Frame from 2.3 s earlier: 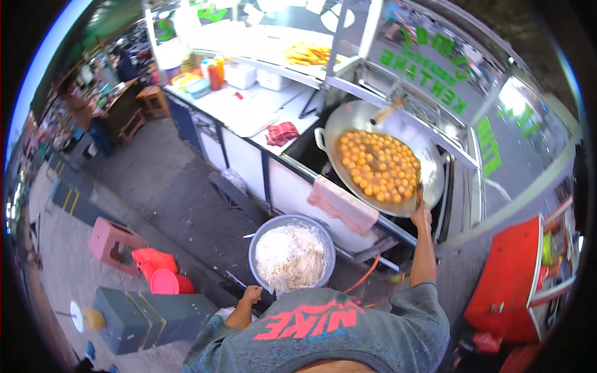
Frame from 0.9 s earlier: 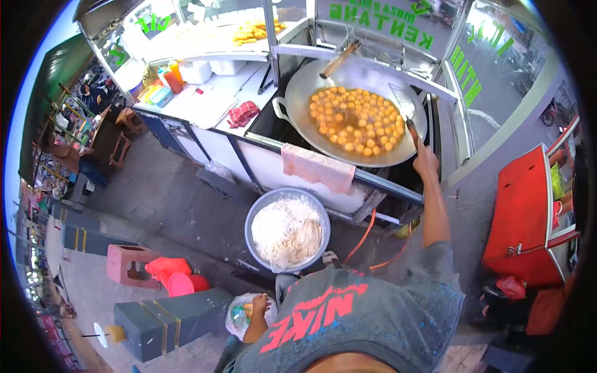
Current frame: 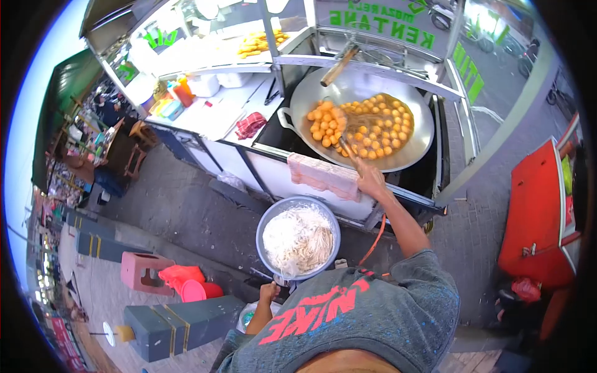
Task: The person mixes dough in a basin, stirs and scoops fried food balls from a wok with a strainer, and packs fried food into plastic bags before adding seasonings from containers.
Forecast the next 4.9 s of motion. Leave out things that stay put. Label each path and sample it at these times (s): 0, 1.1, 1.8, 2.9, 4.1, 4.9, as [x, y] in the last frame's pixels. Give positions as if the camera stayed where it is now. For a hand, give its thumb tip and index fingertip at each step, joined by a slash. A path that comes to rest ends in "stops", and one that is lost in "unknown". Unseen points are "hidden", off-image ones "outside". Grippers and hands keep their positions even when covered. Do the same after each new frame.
wire skimmer with dark wooden handle: [342, 141] [361, 123] [358, 151] [336, 126] [348, 145] [387, 146]
batch of golden fried balls: [361, 127] [355, 121] [361, 129] [353, 123] [348, 125] [358, 129]
left hand: [274, 280]/[279, 286] [284, 315]/[283, 319] [273, 293]/[276, 299] [280, 307]/[282, 310] [288, 323]/[287, 328] [283, 294]/[283, 299]
right hand: [362, 174]/[357, 159] [357, 145]/[358, 144] [393, 194]/[386, 173] [349, 153]/[350, 140] [344, 145]/[346, 143] [415, 192]/[410, 169]

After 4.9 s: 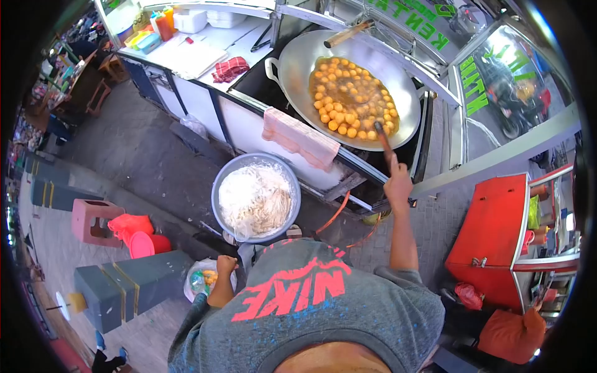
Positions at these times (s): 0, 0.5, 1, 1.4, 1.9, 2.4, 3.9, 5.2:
wire skimmer with dark wooden handle: [378, 126] [364, 105] [331, 104] [369, 122] [354, 126] [350, 123] [355, 110] [339, 120]
batch of golden fried balls: [352, 100] [339, 93] [344, 96] [352, 100] [344, 94] [350, 99] stops
left hand: [236, 258]/[235, 263] [234, 277]/[237, 284] [238, 269]/[234, 275] [231, 255]/[235, 263] [233, 258]/[236, 264] [233, 251]/[235, 254] [210, 236]/[212, 243] [203, 135]/[204, 145]
right hand: [394, 179]/[395, 155] [354, 123]/[357, 118] [345, 147]/[346, 128] [374, 176]/[381, 154] [362, 159]/[365, 149] [359, 164]/[365, 151] [377, 155]/[370, 132] [307, 116]/[314, 114]

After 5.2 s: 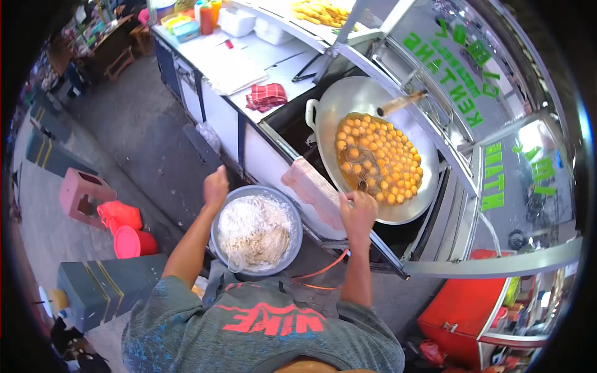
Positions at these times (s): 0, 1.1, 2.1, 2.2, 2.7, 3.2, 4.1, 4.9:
red checkered cloth: [267, 96] [267, 98] [171, 100] [180, 92] [256, 84] stops
green-handled metal tongs: hidden [339, 27] [339, 27] [339, 27] [339, 27] [329, 21] [340, 24] [293, 58]
left hand: [224, 170]/[223, 180] [154, 214]/[156, 216] [160, 83]/[176, 86] [167, 78]/[182, 81] [184, 68]/[209, 79] [143, 152]/[141, 151] [135, 165]/[132, 170] [142, 147]/[142, 151]
right hand: [344, 195]/[350, 194] [259, 86]/[264, 91] [155, 89]/[163, 82] [162, 81]/[175, 77] [234, 68]/[251, 66] [308, 16]/[316, 16] [323, 22]/[335, 28] [278, 60]/[290, 62]

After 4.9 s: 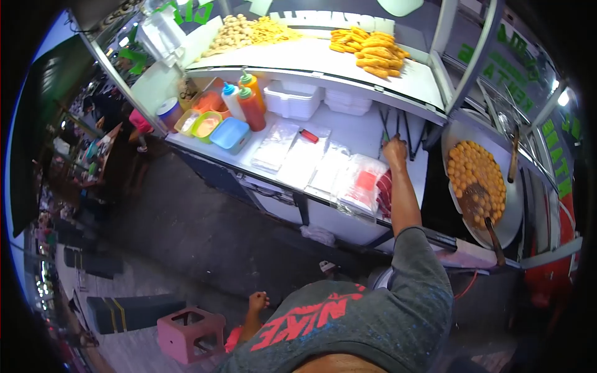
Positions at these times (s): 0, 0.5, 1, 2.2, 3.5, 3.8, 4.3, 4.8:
wire skimmer with dark wooden handle: [488, 221] [488, 221] [488, 221] [489, 223] [509, 220] [511, 224] [515, 205] [492, 208]
large wire strainer with light wooden handle: [516, 135] [516, 135] [516, 135] [516, 135] [535, 128] [536, 203] [499, 216] [496, 231]
left hand: [265, 291]/[266, 294] [274, 293]/[275, 299] [305, 267]/[297, 270] [407, 317]/[406, 307] [535, 168]/[529, 176] [518, 257]/[512, 248] [488, 247]/[481, 246] [487, 250]/[483, 260]
right hand: [384, 140]/[397, 137] [332, 238]/[332, 237] [355, 330]/[356, 329] [500, 261]/[506, 252] [518, 267]/[522, 253] [517, 272]/[523, 259] [525, 238]/[527, 229] [509, 244]/[510, 232]

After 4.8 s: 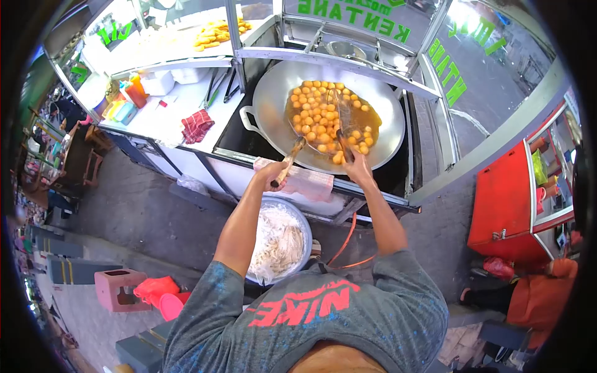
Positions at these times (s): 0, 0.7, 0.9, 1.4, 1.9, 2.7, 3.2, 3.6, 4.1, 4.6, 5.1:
wire skimmer with dark wooden handle: [340, 134] [342, 138] [332, 150] [356, 135] [340, 157] [326, 143] [324, 137] [327, 143] stops
large wire strainer with light wooden handle: [302, 141] [308, 150] [306, 147] [305, 137] [307, 139] [314, 129] [314, 129] [318, 138] stops
batch of golden fried balls: [326, 118] [327, 120] [322, 126] [327, 111] [326, 109] [329, 104] [332, 105] [334, 112] stops
left hand: [287, 160]/[288, 174] [288, 188]/[286, 187] [291, 188]/[289, 187] [296, 193]/[292, 192] [303, 196]/[299, 194] [309, 189]/[302, 186] [310, 189]/[303, 185] [311, 195]/[306, 192] stops
right hand: [348, 162]/[351, 150] [355, 161]/[353, 150] [347, 187]/[348, 174] [382, 191]/[379, 165] [337, 203]/[340, 192] [330, 191]/[330, 184] stops

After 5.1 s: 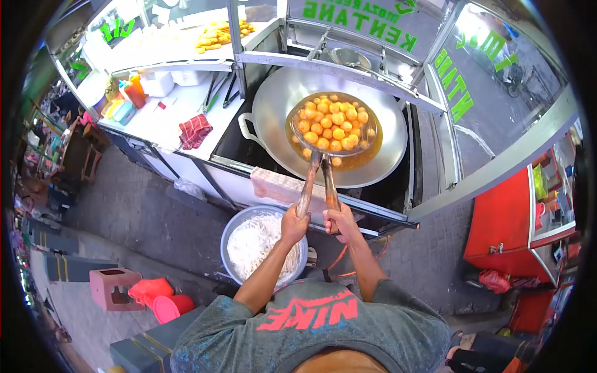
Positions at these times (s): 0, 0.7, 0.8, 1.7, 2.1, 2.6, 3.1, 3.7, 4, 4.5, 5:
wire skimmer with dark wooden handle: [326, 159] [323, 162] [325, 161] [324, 163] [323, 166] [324, 164] [321, 167] [324, 166] [323, 173] [317, 180] [315, 183]
large wire strainer with light wooden handle: [316, 154] [317, 142] [316, 153] [315, 147] [311, 158] [314, 157] [313, 161] [316, 161] [318, 157] [314, 153] [303, 161]
batch of golden fried balls: [332, 123] [333, 110] [333, 118] [334, 115] [332, 129] [331, 127] [329, 132] [335, 132] [339, 120] [333, 117] [324, 130]
left hand: [308, 213]/[303, 209] [306, 207]/[300, 203] [307, 212]/[301, 208] [305, 213]/[298, 212] [299, 217]/[294, 215] [302, 218]/[296, 213] [301, 221]/[295, 216] [303, 221]/[298, 215] [303, 219]/[298, 215] [302, 219]/[296, 215] [289, 228]/[283, 224]
right hand: [325, 211]/[326, 201] [321, 217]/[323, 209] [319, 216]/[321, 207] [322, 220]/[323, 210] [317, 220]/[319, 209] [320, 220]/[322, 208] [318, 221]/[319, 207] [320, 219]/[322, 210] [316, 229]/[317, 219] [314, 236]/[315, 224] [316, 242]/[317, 233]

